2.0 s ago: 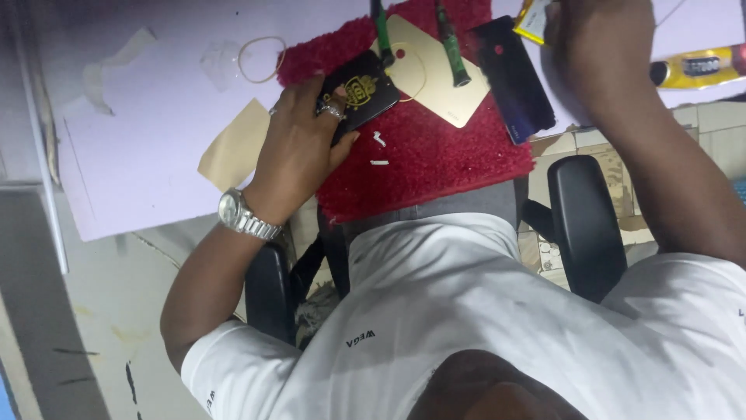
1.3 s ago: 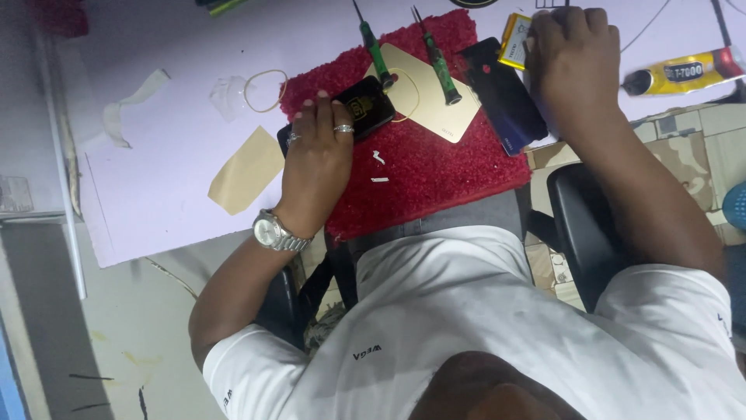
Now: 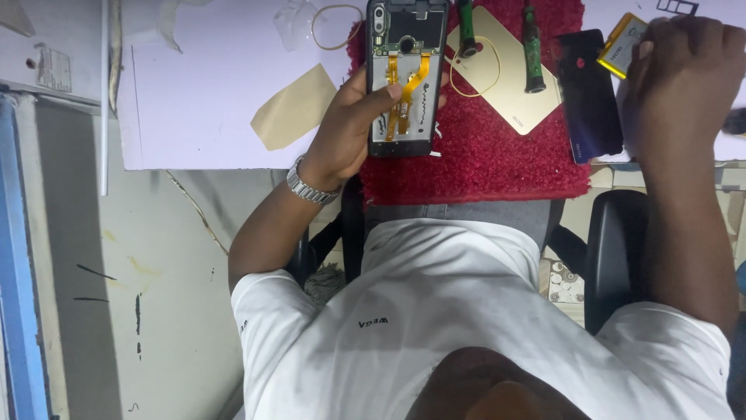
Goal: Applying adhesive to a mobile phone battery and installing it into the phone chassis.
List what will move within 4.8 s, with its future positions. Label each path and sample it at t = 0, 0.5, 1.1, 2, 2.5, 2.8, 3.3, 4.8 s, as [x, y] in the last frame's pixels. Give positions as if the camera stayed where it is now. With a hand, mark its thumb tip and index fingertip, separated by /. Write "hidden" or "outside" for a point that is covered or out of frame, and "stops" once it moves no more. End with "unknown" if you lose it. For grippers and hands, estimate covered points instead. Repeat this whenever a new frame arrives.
black phone chassis with open back: [404, 77] [406, 86] [399, 87] [395, 84] [396, 85] [397, 86] [404, 95] [434, 114]
silver phone battery with yellow edges: [625, 47] [625, 45] [626, 43] [645, 53] stops
left hand: [401, 89]/[412, 56] [416, 103]/[416, 67] [411, 104]/[410, 69] [389, 86]/[401, 66] [393, 87]/[403, 63] [381, 79]/[402, 65] [400, 97]/[408, 76] [372, 85]/[390, 69]
right hand: [653, 49]/[656, 33] [652, 46]/[655, 34] [655, 42]/[673, 10] [449, 180]/[440, 175] [431, 219]/[440, 176] [432, 211]/[440, 177] [433, 216]/[440, 175] [466, 148]/[447, 128]

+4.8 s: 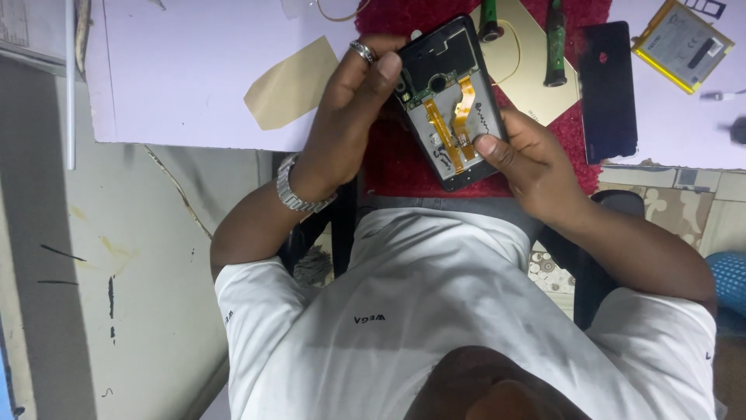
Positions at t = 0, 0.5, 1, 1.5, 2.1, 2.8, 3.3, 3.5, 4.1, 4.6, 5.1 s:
black phone chassis with open back: [451, 103] [438, 114] [357, 87] [294, 89] [330, 108] [342, 114] [387, 130] [420, 129] stops
small straight metal bracket: [443, 142] [443, 142] [443, 142] [434, 134] hidden hidden hidden hidden hidden [469, 143] [467, 143]
left hand: [391, 66]/[409, 49] [404, 67]/[409, 40] [298, 37]/[267, 52] [220, 49]/[205, 29] [277, 61]/[272, 41] [294, 72]/[286, 37] [347, 89]/[354, 59] [376, 94]/[386, 66] [385, 103]/[384, 92] [397, 123]/[397, 67] [394, 142]/[405, 66]
right hand: [481, 141]/[460, 118] [471, 143]/[456, 136] [537, 110]/[540, 88] [432, 147]/[444, 133] [441, 137]/[457, 140] [471, 103]/[490, 110] [508, 93]/[512, 86] [539, 89]/[544, 100] [468, 170]/[475, 164] [479, 129]/[480, 130] [476, 133]/[476, 132]

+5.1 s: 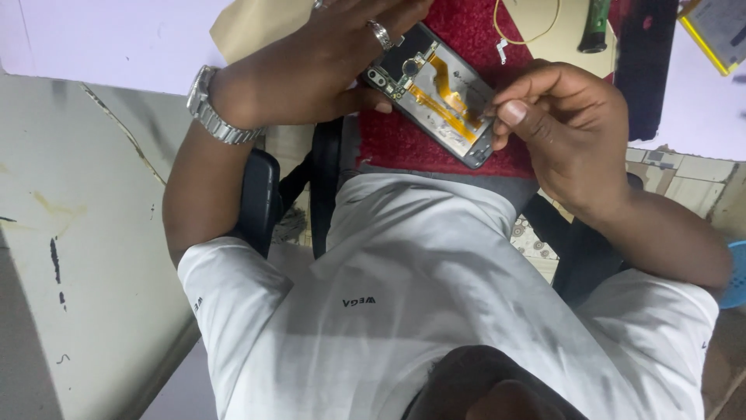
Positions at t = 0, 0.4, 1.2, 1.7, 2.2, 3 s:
black phone chassis with open back: [432, 96] [441, 85] [441, 73] [439, 76] [435, 71] [436, 87]
small straight metal bracket: [488, 115] [429, 112] hidden hidden hidden hidden
left hand: [398, 104]/[425, 7] [399, 121]/[420, 9] [402, 115]/outside [401, 123]/outside [411, 124]/outside [415, 123]/[404, 10]
right hand: [501, 103]/[499, 103] [428, 116]/[438, 128] [400, 89]/[417, 114] [407, 101]/[404, 93] [420, 105]/[410, 98] [437, 96]/[417, 96]

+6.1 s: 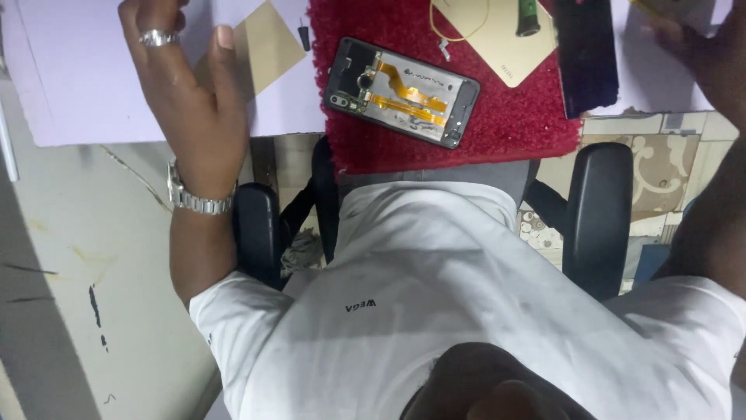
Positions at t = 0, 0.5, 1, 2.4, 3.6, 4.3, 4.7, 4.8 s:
silver phone battery with yellow edges: [676, 12] [639, 21] [574, 37] [435, 68] [416, 47] [416, 47] [421, 52] [420, 53]
left hand: [217, 30]/outside [373, 72]/[364, 5] [413, 76]/[423, 8] [392, 117]/[456, 30] [378, 105]/outside [381, 102]/outside stops

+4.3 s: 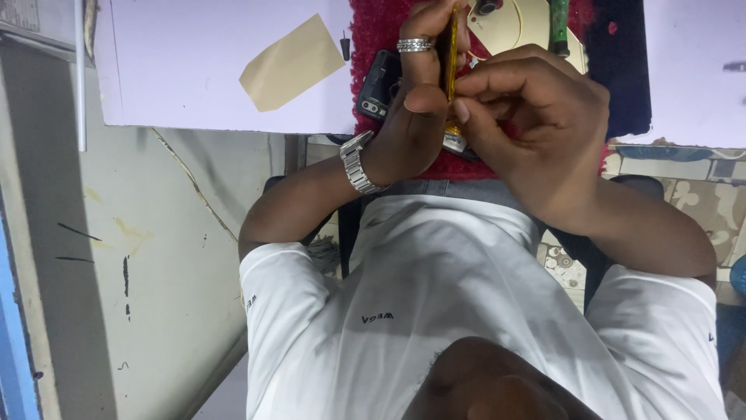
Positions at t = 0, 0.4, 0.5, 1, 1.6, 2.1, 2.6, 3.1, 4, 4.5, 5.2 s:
silver phone battery with yellow edges: [452, 58] [456, 64] [455, 64] [453, 61] [459, 87] [456, 98] [414, 86] stops
left hand: [414, 104]/[454, 5] [418, 107]/[455, 4] [416, 106]/[458, 6] [406, 102]/[459, 12] [402, 71]/[508, 33] [408, 53]/[500, 83] [404, 41]/[428, 90] [409, 34]/[429, 88] [415, 36]/[435, 67] [409, 38]/[428, 82] [407, 36]/[425, 90]
right hand: [457, 96]/[463, 87] [466, 95]/[470, 98] [467, 94]/[470, 97] [458, 97]/[464, 97] [463, 88]/[470, 78] [511, 49]/[500, 48] [423, 121]/[425, 123] [418, 121]/[421, 117] [412, 126]/[417, 123] [413, 122]/[418, 122] [425, 113]/[423, 114]

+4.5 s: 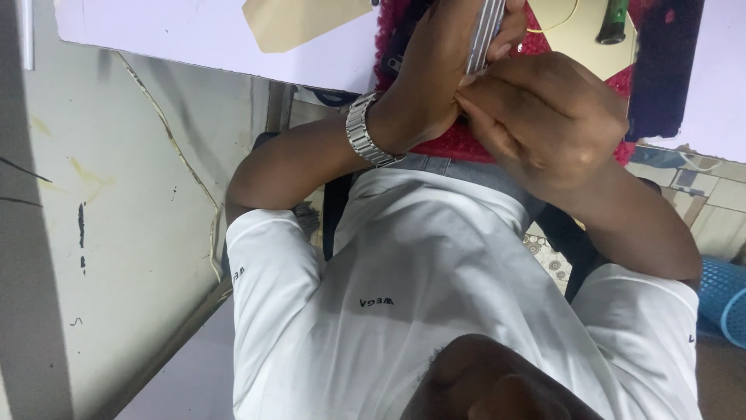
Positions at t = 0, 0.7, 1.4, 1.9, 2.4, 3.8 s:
silver phone battery with yellow edges: [484, 39] [483, 41] [517, 64] [508, 48] [496, 45] [482, 45]
left hand: outside/[491, 42] outside/[487, 52] outside/[559, 65] outside/[581, 13] [525, 54]/[565, 6] [515, 33]/[529, 23]
right hand: [464, 89]/[468, 89] [479, 79]/[474, 81] [704, 6]/[721, 5] unknown

